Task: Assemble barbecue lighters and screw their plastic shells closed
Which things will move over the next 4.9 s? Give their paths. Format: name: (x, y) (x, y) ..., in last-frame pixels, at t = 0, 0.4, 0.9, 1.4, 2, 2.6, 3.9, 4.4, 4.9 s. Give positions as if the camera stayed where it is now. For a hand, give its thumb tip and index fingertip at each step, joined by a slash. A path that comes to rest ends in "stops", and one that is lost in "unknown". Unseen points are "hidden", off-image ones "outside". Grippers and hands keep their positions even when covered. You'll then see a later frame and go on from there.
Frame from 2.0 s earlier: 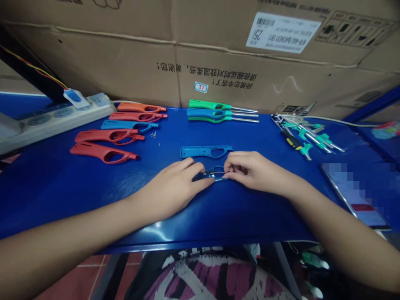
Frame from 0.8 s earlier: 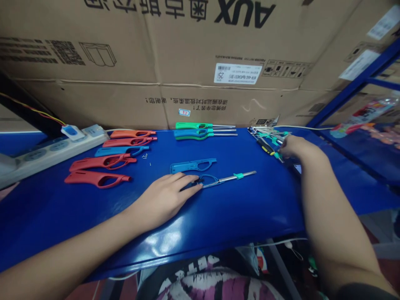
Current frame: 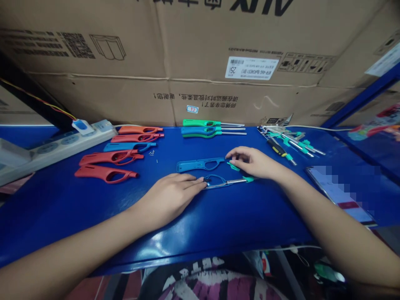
blue lighter body with metal nozzle: (212, 182) (212, 183) (208, 184) (206, 187) (204, 189) (203, 190) (205, 188) (211, 184) (211, 182)
green plastic trigger: (234, 166) (232, 165) (223, 170) (214, 181) (211, 184) (209, 185) (209, 183) (213, 182) (211, 180)
right hand: (230, 161)/(228, 160) (231, 168)/(228, 161) (228, 173)/(228, 175) (224, 180)/(222, 183) (228, 184)/(221, 189) (221, 188)/(220, 191) (219, 193)/(213, 192) (254, 140)/(250, 136) (273, 134)/(277, 130)

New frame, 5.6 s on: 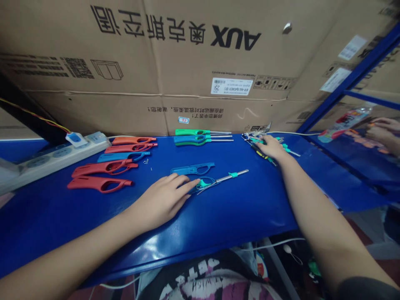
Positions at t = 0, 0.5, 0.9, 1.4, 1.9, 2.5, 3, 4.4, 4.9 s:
small igniter with white wire: hidden hidden hidden (255, 127) (184, 175) (190, 178) (191, 181) (195, 186) (195, 186)
left hand: (187, 194)/(200, 182) (187, 195)/(200, 182) (187, 194)/(201, 183) (189, 194)/(200, 182) (191, 177)/(198, 180) (193, 182)/(194, 187) (189, 178)/(187, 192) (193, 186)/(196, 194) (194, 187)/(197, 194)
right hand: (256, 142)/(257, 141) (255, 143)/(254, 141) (253, 143)/(253, 143) (253, 136)/(250, 133) (200, 187)/(190, 184) (206, 190)/(204, 189) (204, 184)/(206, 184) (201, 186)/(201, 188) (202, 186)/(201, 188)

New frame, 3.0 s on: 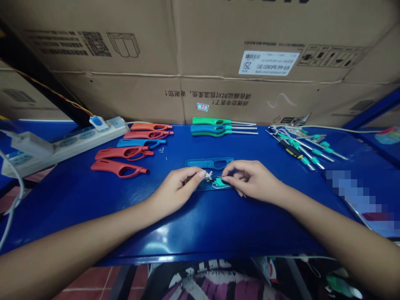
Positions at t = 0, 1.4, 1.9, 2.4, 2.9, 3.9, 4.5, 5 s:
small igniter with white wire: (208, 176) (212, 182) (212, 182) (212, 182) (213, 184) (213, 180) stops
left hand: (206, 173)/(203, 187) (210, 183)/(213, 191) (211, 183)/(213, 191) (211, 184)/(214, 190) (212, 185)/(216, 190) (213, 185)/(212, 195) stops

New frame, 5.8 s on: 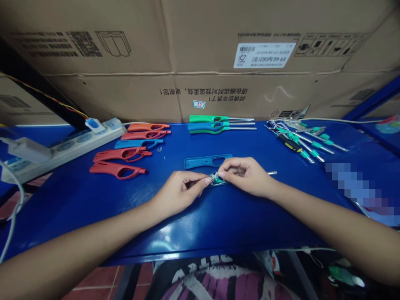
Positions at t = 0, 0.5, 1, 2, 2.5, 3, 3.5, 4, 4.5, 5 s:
blue lighter body with metal nozzle: (215, 182) (210, 184) (209, 184) (204, 185) stops
small igniter with white wire: (212, 178) (205, 181) (204, 181) (204, 184) stops
left hand: (212, 180)/(208, 194) (202, 182)/(205, 183) (201, 186)/(202, 185) (199, 189)/(202, 187) (199, 188)/(203, 187) (200, 190)/(203, 188) (201, 191)/(202, 189) (200, 191)/(204, 190) (201, 195)/(202, 191) (201, 191)/(201, 187)
right hand: (217, 177)/(220, 177) (218, 172)/(216, 173) (218, 173)/(216, 175) (222, 194)/(209, 188) (220, 195)/(206, 187) (221, 191)/(210, 186) (222, 188)/(212, 185) (221, 193)/(211, 189) (223, 189)/(208, 182) (225, 193)/(209, 184)

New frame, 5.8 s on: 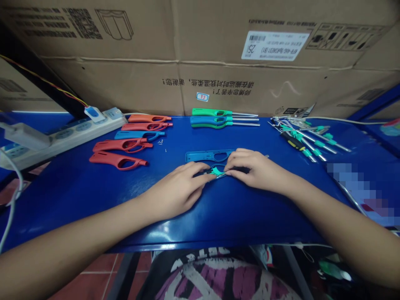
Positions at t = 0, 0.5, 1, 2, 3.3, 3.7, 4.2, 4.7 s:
blue lighter body with metal nozzle: (214, 175) (215, 174) (214, 175) (210, 175) (212, 173) (214, 167) (212, 184) (213, 171)
blue plastic shell half: (209, 156) (210, 156) (218, 148) (207, 172) (209, 171) (211, 164) (208, 182) (208, 170)
left hand: (202, 185)/(218, 178) (203, 183)/(218, 177) (202, 173)/(213, 162) (199, 182)/(201, 171) (206, 178)/(202, 173) (203, 172)/(205, 161) (212, 190)/(208, 182) (204, 180)/(206, 169)
right hand: (227, 172)/(226, 175) (230, 161)/(222, 160) (232, 152)/(234, 152) (221, 179)/(216, 165) (223, 174)/(222, 169) (229, 167)/(231, 166) (221, 187)/(216, 181) (231, 170)/(233, 169)

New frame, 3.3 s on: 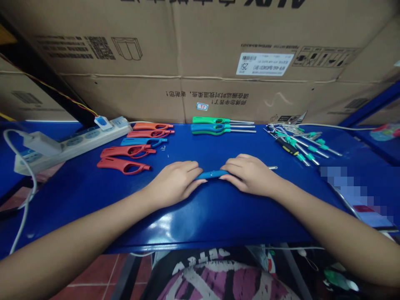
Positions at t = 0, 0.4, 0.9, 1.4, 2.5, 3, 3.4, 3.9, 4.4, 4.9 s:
blue lighter body with metal nozzle: (212, 177) (214, 171) (212, 187) (213, 175) (214, 173) (211, 171) (213, 171) (220, 172) (218, 172) (218, 169)
blue plastic shell half: (209, 174) (211, 168) (208, 185) (208, 173) (209, 171) (205, 169) (208, 170) (213, 170) (213, 171) (213, 167)
left hand: (206, 181)/(203, 177) (203, 176)/(205, 165) (211, 193)/(209, 185) (205, 183)/(206, 173) (201, 176)/(205, 167) (206, 178)/(197, 185) (204, 178)/(207, 170) (204, 178)/(204, 168) (203, 177)/(203, 168) (203, 173)/(201, 166)
right hand: (222, 178)/(221, 173) (227, 171)/(230, 170) (220, 189)/(216, 184) (230, 173)/(232, 173) (228, 173)/(225, 169) (233, 169)/(227, 168) (230, 171)/(227, 170) (235, 170)/(239, 170) (232, 171)/(237, 171) (233, 169)/(239, 166)

